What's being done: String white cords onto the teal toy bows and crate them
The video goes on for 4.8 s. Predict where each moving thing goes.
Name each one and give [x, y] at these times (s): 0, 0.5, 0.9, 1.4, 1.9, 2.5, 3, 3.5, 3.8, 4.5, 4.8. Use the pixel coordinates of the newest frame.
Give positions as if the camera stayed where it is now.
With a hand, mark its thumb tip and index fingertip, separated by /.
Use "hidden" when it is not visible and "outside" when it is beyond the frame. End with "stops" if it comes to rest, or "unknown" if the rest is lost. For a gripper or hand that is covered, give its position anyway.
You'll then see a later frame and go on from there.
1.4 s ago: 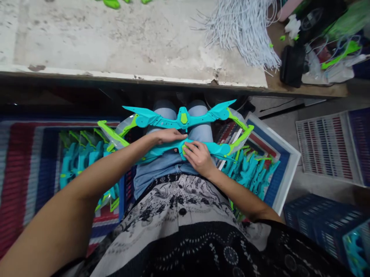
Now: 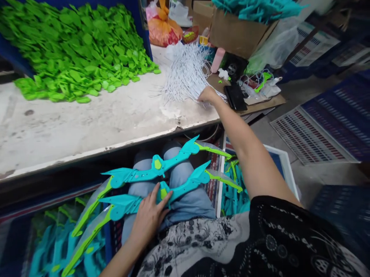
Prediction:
teal and green toy bow: [164, 194] [162, 197] [156, 198] [160, 202] [160, 202] [159, 202] [157, 203] [159, 209] stops
white cord: hidden hidden [214, 109] [222, 139] [214, 141] [207, 143] [214, 192] [178, 222] stops
white cord: hidden hidden [216, 107] [230, 138] [225, 140] [219, 140] [228, 143] [228, 140] [242, 136] [235, 133] [221, 162]
left hand: [165, 206]/[171, 192] [163, 209]/[166, 193] [159, 209]/[160, 193] [209, 200]/[208, 199] [225, 186]/[225, 186] [235, 185]/[232, 186] [193, 210]/[188, 215] [165, 204]/[168, 190] [204, 177]/[200, 171] [228, 166]/[228, 167] [197, 160]/[197, 162]
right hand: [196, 102]/[198, 97] [207, 106]/[209, 103] [210, 108]/[214, 106] [245, 180]/[245, 179] [240, 181]/[240, 181] [237, 183]/[235, 183] [236, 180]/[236, 181] [241, 176]/[241, 176] [236, 161]/[236, 161] [227, 164]/[227, 163] [227, 164]/[233, 153]

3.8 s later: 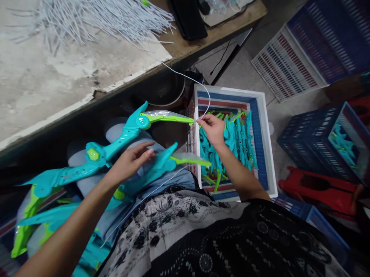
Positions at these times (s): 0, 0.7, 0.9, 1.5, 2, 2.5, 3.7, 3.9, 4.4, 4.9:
teal and green toy bow: [95, 158] [93, 157] [94, 155] [89, 161] [95, 156] [93, 157] [60, 179] [19, 208] [23, 213] outside
white cord: [199, 83] [193, 80] [180, 126] [119, 178] [64, 218] [48, 199] [35, 210] [28, 216] [40, 217] outside
left hand: [156, 151]/[157, 144] [192, 128]/[193, 129] [144, 133]/[146, 135] [41, 211]/[42, 201] outside outside outside outside outside outside
right hand: [197, 119]/[198, 120] [189, 126]/[189, 125] [190, 125]/[195, 110] [111, 152]/[101, 145] [78, 170]/[69, 165] [76, 168]/[72, 164] [77, 174]/[71, 169] outside outside outside

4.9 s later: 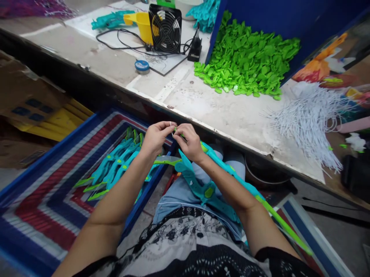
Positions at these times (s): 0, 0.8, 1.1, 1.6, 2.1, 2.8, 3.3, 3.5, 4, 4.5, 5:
teal and green toy bow: [208, 194] [208, 194] [208, 194] [208, 194] [208, 194] [203, 194] [207, 202] [208, 200] [208, 202] [208, 207] [207, 211]
teal and green toy bow: [229, 170] [231, 173] [231, 173] [230, 175] [230, 179] stops
white cord: hidden hidden hidden hidden hidden [191, 204] [192, 220] [188, 217] [187, 214] [189, 216] [190, 217]
white cord: [175, 125] [172, 130] [170, 132] [177, 153] [169, 162] [169, 162] [169, 162] [169, 162] [169, 162] [169, 162] hidden
left hand: [175, 126]/[175, 126] [169, 131]/[167, 133] [173, 136]/[173, 133] [176, 144]/[176, 144] [158, 169]/[159, 164] [173, 197]/[172, 197] [152, 189]/[151, 192] [144, 181]/[144, 180] [147, 172]/[150, 172] [149, 170]/[147, 164] [152, 169]/[149, 163]
right hand: [173, 136]/[175, 140] [170, 132]/[165, 128] [173, 132]/[170, 135] [176, 142]/[175, 145] [176, 152]/[172, 151] [162, 165]/[156, 158] [160, 182]/[155, 168] [163, 183]/[159, 170] [163, 183]/[159, 169] [162, 183]/[159, 169] [152, 165]/[147, 161]

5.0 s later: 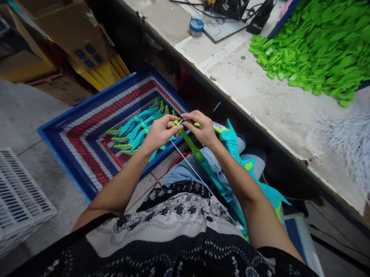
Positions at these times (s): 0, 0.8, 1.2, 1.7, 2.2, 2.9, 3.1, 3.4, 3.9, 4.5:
teal and green toy bow: [219, 184] [221, 173] [222, 173] [225, 179] [225, 181] [230, 190] [231, 189] [231, 189] [239, 166] [134, 131]
teal and green toy bow: [247, 168] [247, 168] [247, 168] [247, 168] [247, 168] [250, 168] [244, 172] [244, 169] [234, 161] [140, 129]
small green plastic cap: hidden hidden hidden hidden hidden hidden [228, 187] [228, 179] [228, 166] [134, 136]
white cord: [202, 182] [215, 177] [218, 180] [222, 180] [219, 181] [217, 183] [208, 190] [220, 183] [252, 138] [133, 107]
white cord: hidden hidden hidden hidden hidden [229, 173] [222, 172] [231, 163] [246, 134] [139, 105]
left hand: [185, 127]/[181, 122] [193, 108]/[191, 113] [188, 107]/[185, 108] [188, 107]/[186, 109] [195, 114]/[191, 116] [170, 130]/[174, 125] [199, 180]/[210, 180] [220, 175]/[226, 174] [232, 153]/[243, 145] [129, 136]/[131, 127]
right hand: [185, 123]/[181, 118] [184, 121]/[183, 124] [192, 112]/[189, 113] [192, 108]/[184, 103] [197, 112]/[193, 115] [224, 131]/[221, 130] [232, 165]/[240, 156] [241, 164]/[241, 153] [242, 158]/[237, 153] [234, 106]/[231, 102]

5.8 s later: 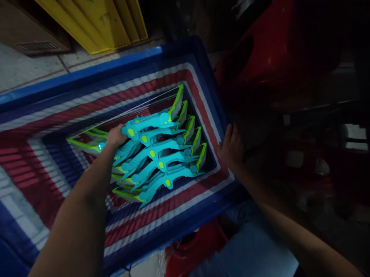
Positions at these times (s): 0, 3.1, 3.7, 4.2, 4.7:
left hand: [130, 133]/[125, 126] outside outside unknown
right hand: [221, 142]/[229, 125] outside outside unknown

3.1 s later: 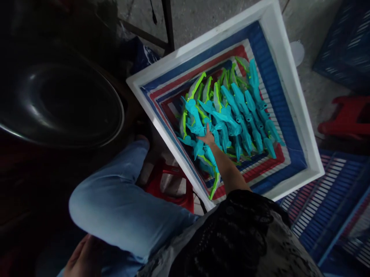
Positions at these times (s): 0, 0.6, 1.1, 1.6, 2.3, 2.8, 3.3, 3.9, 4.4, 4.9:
teal and green toy bow: hidden [203, 153] hidden outside outside outside outside outside outside outside
teal and green toy bow: [203, 138] [210, 141] hidden outside outside outside outside outside outside outside
teal and green toy bow: hidden [216, 156] hidden [136, 268] outside [154, 272] [155, 276] [141, 271] outside outside
left hand: [110, 247]/[108, 225] [97, 267]/[98, 245] unknown
right hand: [197, 137]/[209, 124] [211, 157]/[216, 126] unknown

